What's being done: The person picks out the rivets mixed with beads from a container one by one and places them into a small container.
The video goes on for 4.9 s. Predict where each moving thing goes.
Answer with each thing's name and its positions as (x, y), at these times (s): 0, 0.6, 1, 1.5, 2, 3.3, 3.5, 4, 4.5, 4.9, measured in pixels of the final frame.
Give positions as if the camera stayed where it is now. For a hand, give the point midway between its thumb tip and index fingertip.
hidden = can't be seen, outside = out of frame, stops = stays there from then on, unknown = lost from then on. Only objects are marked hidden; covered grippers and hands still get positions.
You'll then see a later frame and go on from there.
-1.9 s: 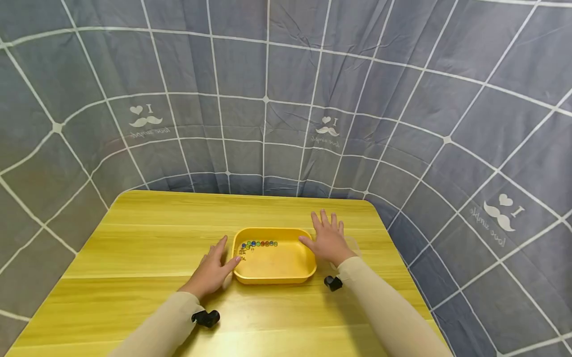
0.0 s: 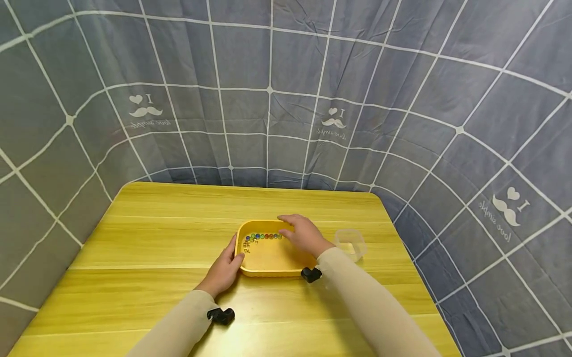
right hand: (275, 225) (257, 237) (253, 239) (253, 242) stops

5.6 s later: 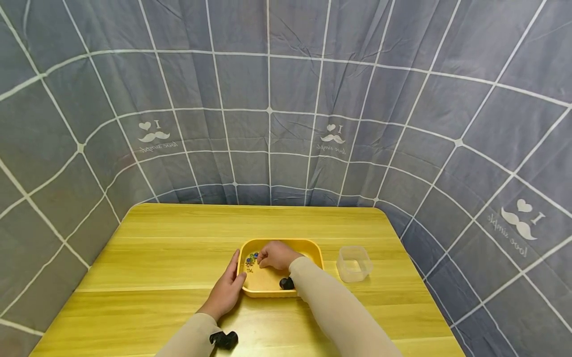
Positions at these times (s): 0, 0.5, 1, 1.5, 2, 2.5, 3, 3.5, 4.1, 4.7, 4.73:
small metal rivet: (259, 264) (260, 262) (262, 257) (269, 249) (280, 244) (292, 240) (309, 239) (332, 242) (351, 249) (354, 255) (354, 255)
right hand: (256, 267) (256, 264) (257, 258) (265, 249) (276, 242) (288, 239) (305, 239) (329, 242) (348, 248) (351, 255) (351, 255)

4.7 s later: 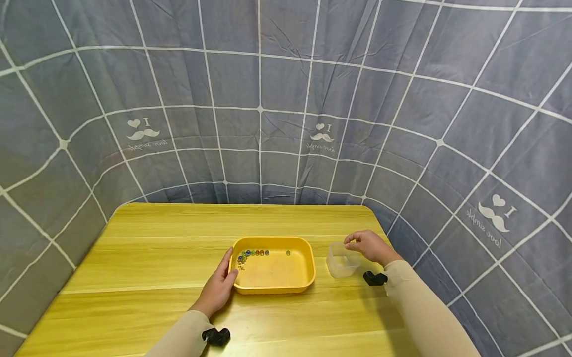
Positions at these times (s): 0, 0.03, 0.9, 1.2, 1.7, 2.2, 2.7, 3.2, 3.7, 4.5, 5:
small metal rivet: (345, 247) (345, 247) (344, 249) (344, 249) hidden hidden hidden hidden hidden (337, 265) (337, 265)
right hand: (342, 247) (342, 247) (341, 249) (341, 249) (340, 250) (341, 249) (331, 241) (291, 238) (261, 243) (239, 260) (239, 268)

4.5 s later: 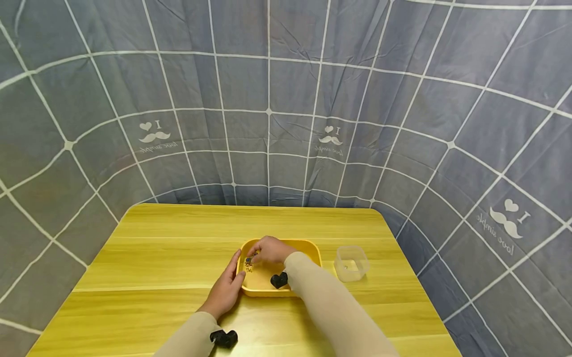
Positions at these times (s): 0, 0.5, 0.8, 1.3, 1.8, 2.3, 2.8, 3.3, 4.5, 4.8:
right hand: (246, 262) (246, 269) stops

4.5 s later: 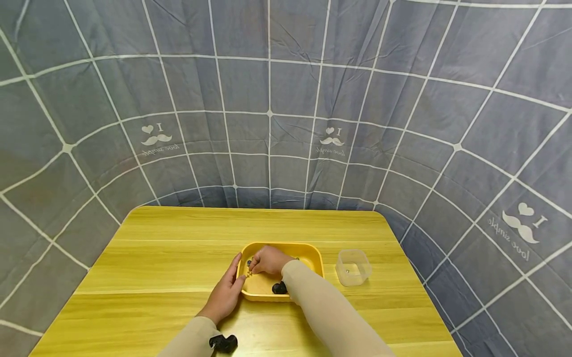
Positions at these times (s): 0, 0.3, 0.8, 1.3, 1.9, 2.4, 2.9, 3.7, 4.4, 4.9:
small metal rivet: (250, 271) (250, 271) (250, 271) (251, 271) (255, 266) (258, 260) (263, 256) (278, 245) (297, 241) (309, 238)
right hand: (248, 273) (248, 273) (248, 273) (248, 273) (252, 268) (255, 263) (260, 257) (274, 245) (292, 241) (305, 238)

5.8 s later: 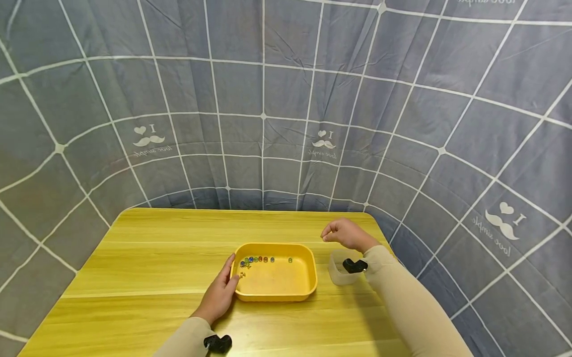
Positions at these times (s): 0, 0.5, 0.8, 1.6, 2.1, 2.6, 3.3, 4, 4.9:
small metal rivet: (323, 239) (333, 246) (339, 252) (345, 260) (347, 260) (346, 259) (345, 260) hidden hidden
right hand: (320, 239) (331, 248) (337, 252) (343, 261) (345, 261) (343, 261) (342, 262) (339, 264) (315, 253)

